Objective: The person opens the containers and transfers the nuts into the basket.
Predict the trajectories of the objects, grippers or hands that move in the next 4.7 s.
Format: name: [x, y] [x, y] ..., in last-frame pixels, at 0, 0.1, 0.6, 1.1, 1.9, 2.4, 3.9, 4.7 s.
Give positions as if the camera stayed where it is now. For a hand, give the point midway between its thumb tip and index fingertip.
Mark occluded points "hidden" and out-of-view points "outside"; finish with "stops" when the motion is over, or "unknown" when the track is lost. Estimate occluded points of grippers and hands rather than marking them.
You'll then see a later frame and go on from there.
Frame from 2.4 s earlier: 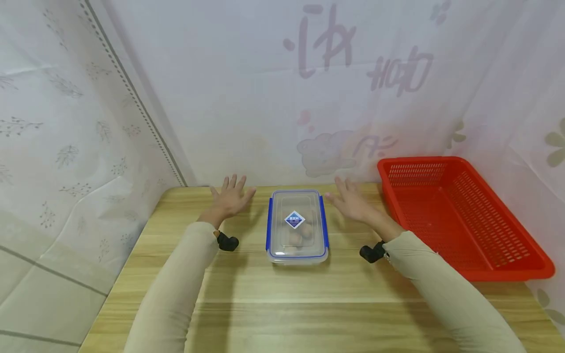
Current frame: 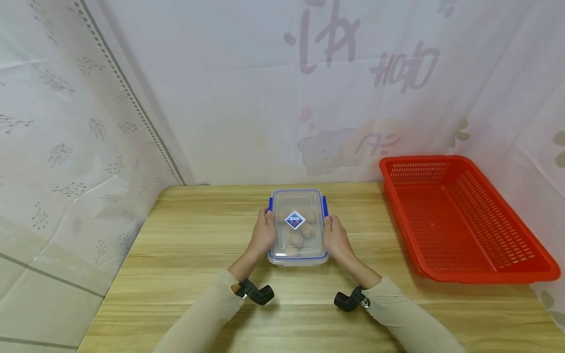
left hand: [262, 210] [262, 210] [262, 210] [263, 214] [263, 223] [263, 218] [265, 224] [264, 213]
right hand: [320, 222] [322, 224] [321, 216] [311, 214] [310, 214] [310, 215] [316, 223] [316, 217]

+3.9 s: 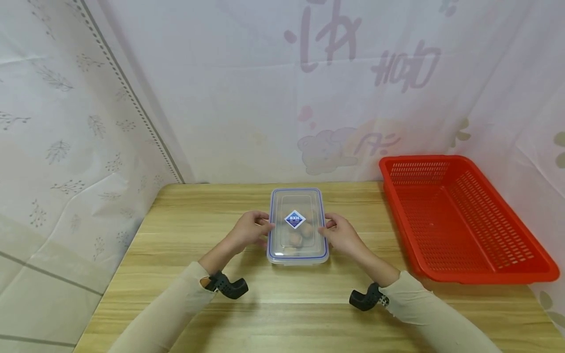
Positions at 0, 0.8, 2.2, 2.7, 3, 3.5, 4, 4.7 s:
clear plastic lid with blue seal: [297, 224] [297, 217] [294, 186] [289, 189] [272, 195] [241, 202] [222, 217] [215, 230]
left hand: [264, 223] [263, 212] [256, 194] [251, 182] [237, 180] [207, 189] [191, 207] [184, 222]
right hand: [315, 222] [315, 216] [320, 191] [314, 184] [297, 188] [265, 193] [244, 208] [237, 226]

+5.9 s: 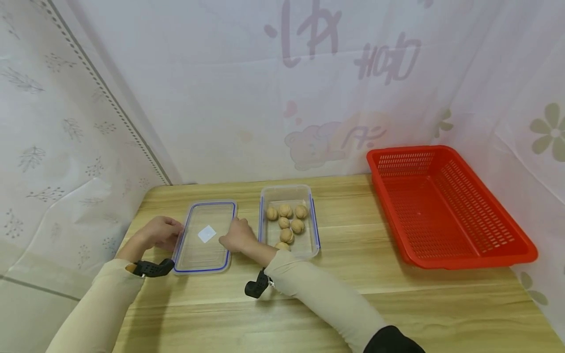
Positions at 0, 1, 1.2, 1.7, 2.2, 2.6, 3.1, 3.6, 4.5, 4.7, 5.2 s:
walnut: [272, 213] [272, 213] [272, 213] [272, 213] [272, 213] [271, 213] [272, 213] [271, 208] [271, 202] [271, 199] [287, 182]
left hand: [172, 231] [197, 207] [209, 207] [237, 211] [251, 219] [254, 222] stops
right hand: [221, 231] [242, 199] [251, 194] [264, 198] [261, 208] [262, 212] [262, 213] [261, 207] [259, 201] [259, 199] [277, 183]

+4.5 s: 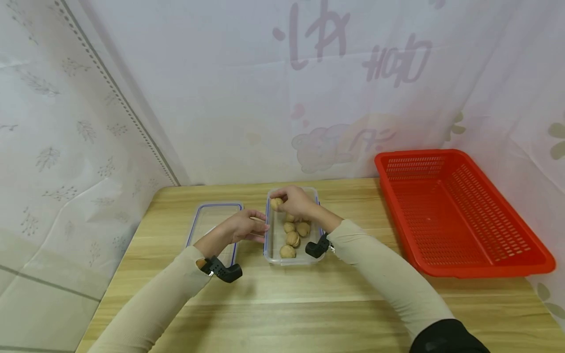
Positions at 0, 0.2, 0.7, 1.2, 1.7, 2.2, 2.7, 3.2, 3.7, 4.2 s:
walnut: [277, 204] [277, 201] [293, 185] [331, 166] [375, 155] [396, 164] [397, 177] [394, 188] stops
right hand: [265, 203] [265, 201] [283, 185] [322, 164] [366, 153] [389, 162] [391, 174] [389, 186] stops

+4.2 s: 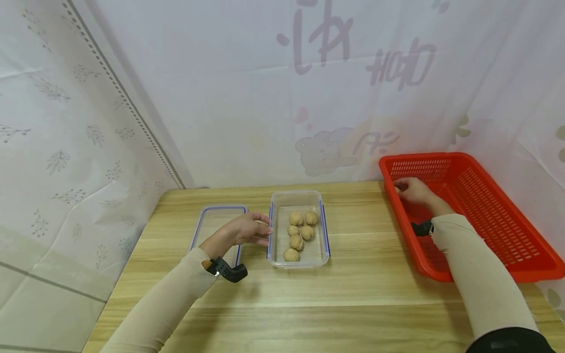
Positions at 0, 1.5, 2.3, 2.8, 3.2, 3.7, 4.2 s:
right hand: [389, 189] [397, 178] [375, 184] [352, 191] [329, 196] [304, 202] [286, 205]

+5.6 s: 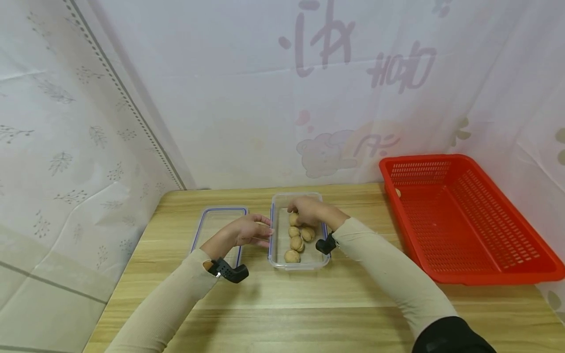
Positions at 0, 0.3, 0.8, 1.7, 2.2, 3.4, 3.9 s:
walnut: [295, 220] [292, 220] [290, 219] [287, 210] [293, 203] [350, 169] [382, 157]
right hand: [285, 218] [281, 220] [277, 220] [275, 210] [282, 203] [339, 167] [374, 156]

